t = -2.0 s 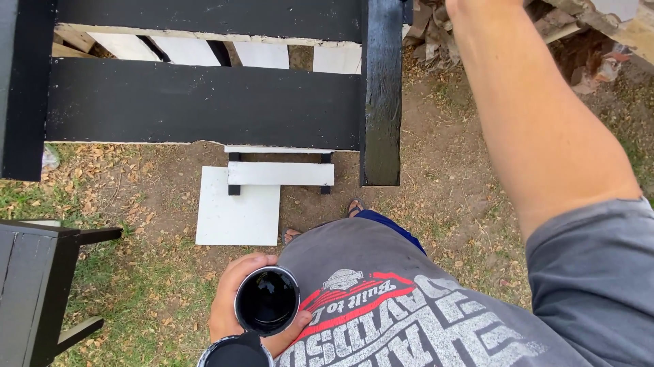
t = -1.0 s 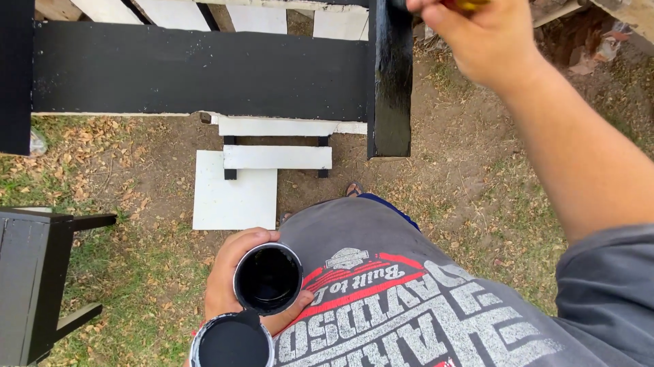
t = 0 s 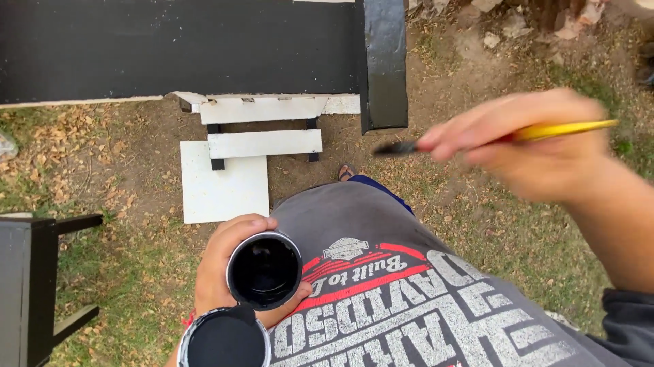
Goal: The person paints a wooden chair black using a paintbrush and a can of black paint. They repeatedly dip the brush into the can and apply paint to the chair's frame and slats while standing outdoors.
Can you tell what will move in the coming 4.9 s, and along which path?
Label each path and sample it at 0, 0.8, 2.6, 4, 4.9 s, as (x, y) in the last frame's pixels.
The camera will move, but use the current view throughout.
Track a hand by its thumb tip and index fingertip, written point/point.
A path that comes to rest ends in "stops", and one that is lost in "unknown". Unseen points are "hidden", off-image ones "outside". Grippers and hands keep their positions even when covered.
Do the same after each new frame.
red and yellow paintbrush: (455, 142) (562, 126) outside hidden outside
can of black paint with flip lid: (265, 270) (266, 265) (590, 55) (576, 50) (563, 49)
left hand: (312, 280)/(269, 227) (311, 278)/(271, 221) (603, 55)/(568, 23) (602, 57)/(555, 20) (586, 61)/(546, 22)
right hand: (464, 166)/(457, 155) (574, 170)/(580, 150) outside unknown

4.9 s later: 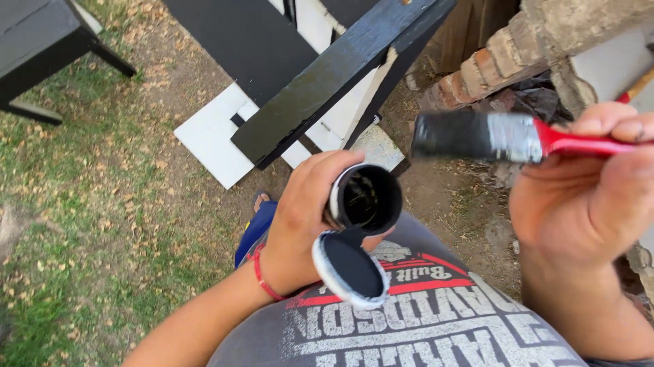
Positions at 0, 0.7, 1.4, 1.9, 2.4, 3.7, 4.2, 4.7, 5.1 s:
red and yellow paintbrush: (562, 143) (491, 60) (469, 78) (500, 75) (509, 21) (462, 68) (455, 79) (542, 99) (495, 113)
can of black paint with flip lid: (365, 199) (192, 192) (163, 178) (143, 161) (135, 154) (123, 157) (120, 159) (131, 159) (182, 184)
left hand: (382, 230)/(361, 162) (251, 218)/(199, 142) (219, 205)/(166, 127) (196, 191)/(141, 114) (187, 188)/(135, 105) (180, 191)/(117, 106) (176, 195)/(112, 106) (187, 198)/(125, 108) (224, 223)/(166, 134)
right hand: (642, 157)/(626, 133) (518, 63)/(530, 66) (486, 76)/(502, 74) (522, 70)/(536, 76) (526, 10)/(529, 9) (481, 52)/(490, 51) (470, 71)/(478, 73) (555, 107)/(557, 107) (509, 114)/(504, 117)

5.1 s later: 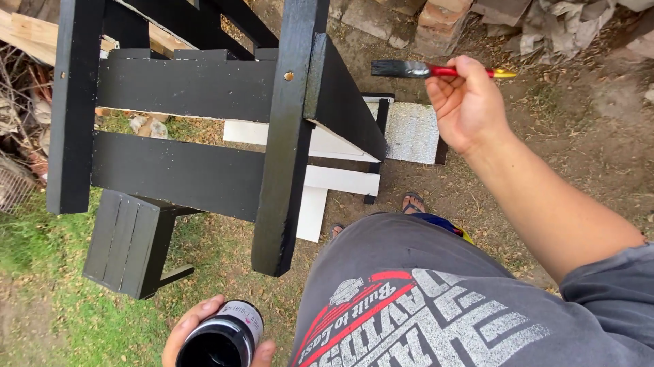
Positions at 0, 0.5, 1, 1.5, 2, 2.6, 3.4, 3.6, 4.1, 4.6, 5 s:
red and yellow paintbrush: (439, 70) (412, 73) (386, 70) (379, 76) (372, 60) (378, 96) (395, 81) (395, 60) (381, 69) (386, 74) (377, 75)
can of black paint with flip lid: (221, 338) (262, 346) (281, 345) (296, 345) (295, 352) (294, 343) (297, 336) (302, 335) stops
left hand: (269, 340)/(190, 316) (313, 351)/(223, 331) (333, 350)/(244, 330) (347, 353)/(255, 331) (347, 355)/(256, 335) (345, 349)/(257, 325) (349, 341)/(261, 318) (349, 338)/(265, 317) (354, 341)/(269, 317) (351, 346)/(263, 316) (353, 341)/(270, 313)
right hand: (455, 59)/(449, 69) (420, 62)/(425, 63) (396, 62)/(387, 60) (393, 69)/(384, 68) (388, 55)/(378, 53) (393, 85)/(387, 83) (405, 79)/(393, 80) (414, 57)/(404, 56) (394, 61)/(384, 62) (402, 62)/(395, 61) (395, 68)/(383, 69)

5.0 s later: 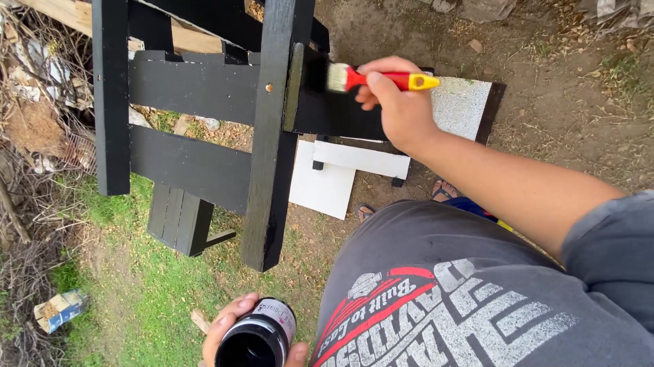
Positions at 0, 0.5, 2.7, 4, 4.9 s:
red and yellow paintbrush: (362, 80) (355, 137) (330, 54) (338, 139) (367, 108)
can of black paint with flip lid: (256, 335) (255, 334) (183, 341) (198, 336) (221, 335)
left hand: (302, 344)/(229, 313) (298, 342)/(226, 315) (223, 343)/(167, 315) (238, 346)/(173, 314) (264, 354)/(190, 318)
right hand: (380, 72)/(369, 72) (375, 124)/(365, 124) (360, 55)/(365, 73) (356, 131)/(347, 131) (386, 102)/(377, 102)

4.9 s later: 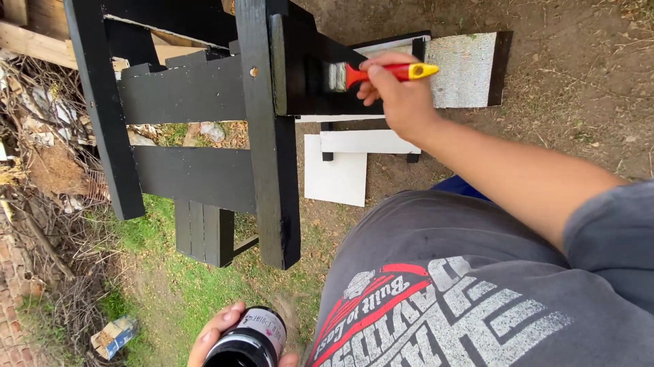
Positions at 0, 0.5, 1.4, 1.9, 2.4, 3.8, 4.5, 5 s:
red and yellow paintbrush: (361, 75) (338, 65) outside (366, 104) (345, 115) (405, 90) (357, 40) (338, 4)
can of black paint with flip lid: (246, 342) (262, 334) (271, 336) (269, 347) (267, 355) (268, 348) (281, 342) (286, 340)
left hand: (295, 356)/(210, 329) (313, 352)/(222, 323) (326, 351)/(230, 331) (324, 360)/(230, 338) (320, 365)/(229, 343) (323, 363)/(231, 339) (335, 355)/(242, 334) (342, 354)/(247, 332)
right hand: (381, 65)/(371, 66) (357, 55)/(346, 58) outside (373, 98)/(363, 101) (359, 106)/(349, 109) (415, 84)/(406, 86) (367, 28)/(359, 33) outside

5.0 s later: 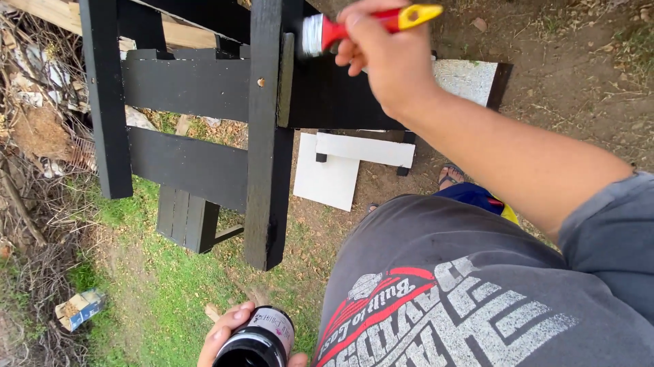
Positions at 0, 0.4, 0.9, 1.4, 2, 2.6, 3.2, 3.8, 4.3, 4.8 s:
red and yellow paintbrush: (343, 31) (387, 30) (294, 89) (290, 81) (362, 206) (326, 251) (359, 221) (450, 211) (380, 212) (374, 202)
can of black paint with flip lid: (255, 341) (252, 349) (238, 363) (225, 359) (198, 355) (181, 358) (175, 353) (185, 354) (196, 360) (203, 364)
left hand: (307, 358)/(220, 329) (301, 352)/(221, 330) (283, 362)/(215, 342) (269, 356)/(205, 338) (238, 351)/(181, 328) (217, 358)/(169, 329) (217, 355)/(159, 327) (228, 356)/(168, 329) (241, 360)/(176, 336) (244, 364)/(181, 343)
right hand: (357, 19)/(346, 23) (398, 9)/(395, 12) (293, 75)/(292, 97) (290, 75)/(291, 97) (367, 230)/(365, 225) (333, 322)/(334, 269) (359, 239)/(367, 237) (450, 221)/(436, 218) (387, 220)/(376, 216) (382, 214)/(382, 195)

